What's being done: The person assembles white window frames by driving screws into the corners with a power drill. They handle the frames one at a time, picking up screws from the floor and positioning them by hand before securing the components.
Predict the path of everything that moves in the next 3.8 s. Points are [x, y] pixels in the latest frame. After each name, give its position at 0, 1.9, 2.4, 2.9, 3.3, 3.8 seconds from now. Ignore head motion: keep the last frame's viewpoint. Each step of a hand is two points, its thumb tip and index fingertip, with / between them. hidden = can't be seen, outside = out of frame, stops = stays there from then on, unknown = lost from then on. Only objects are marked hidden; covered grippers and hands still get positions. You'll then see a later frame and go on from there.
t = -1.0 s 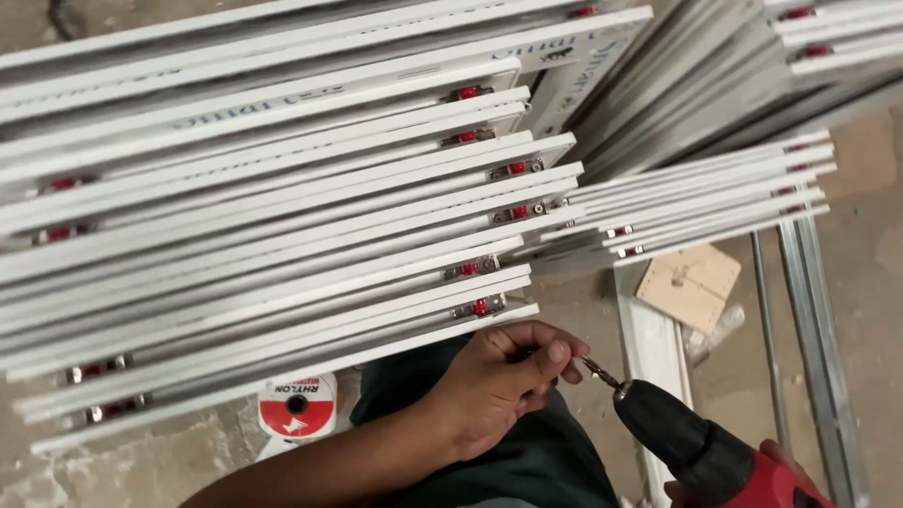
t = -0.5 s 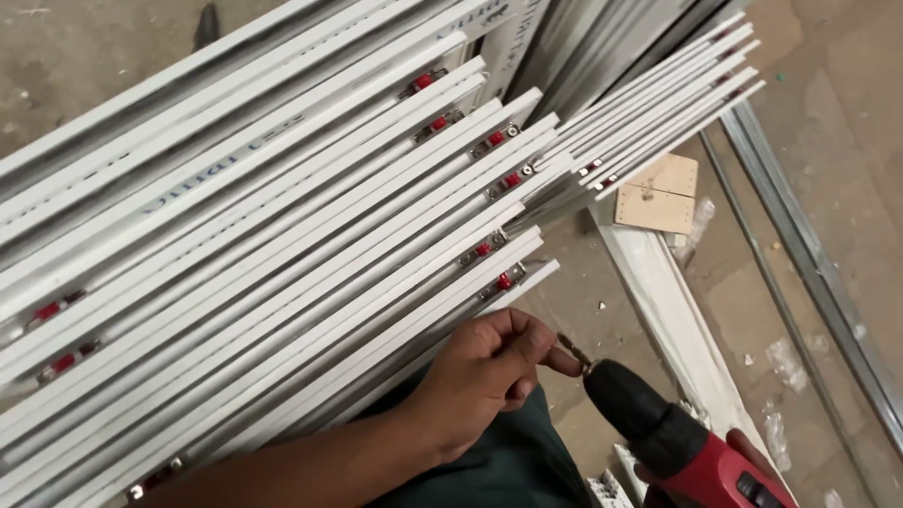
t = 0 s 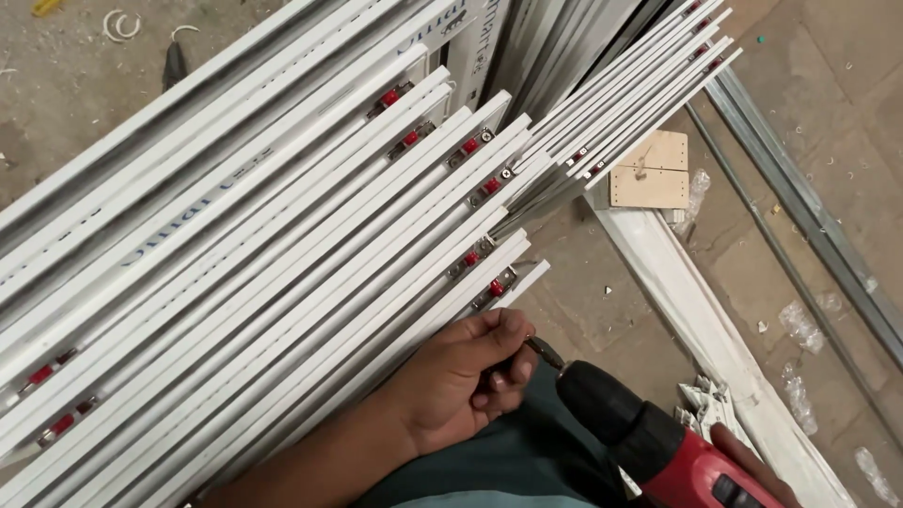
red and black cordless drill: [684, 463] hidden hidden [738, 357] [733, 306] [720, 295]
small metal screw: [528, 339] [513, 273] [508, 276] [548, 281] [541, 275] [531, 278]
left hand: [517, 314]/[511, 341] [532, 322]/[567, 317] [532, 322]/[574, 311] [569, 376]/[597, 387] [583, 399]/[608, 414] [577, 397]/[598, 424]

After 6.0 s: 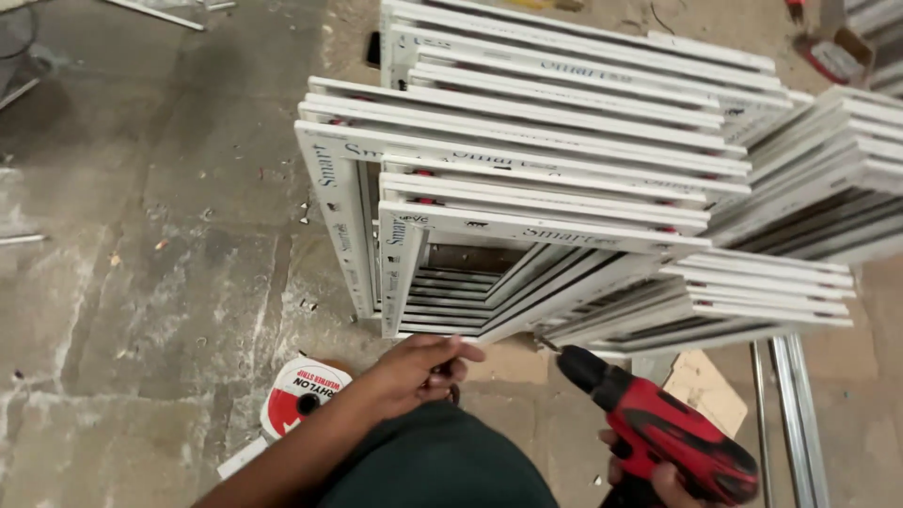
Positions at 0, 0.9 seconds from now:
red and black cordless drill: [669, 437] [448, 371]
left hand: [460, 344]/[479, 365] [278, 326]/[291, 344]
right hand: [661, 491]/[643, 428] [441, 399]/[441, 333]

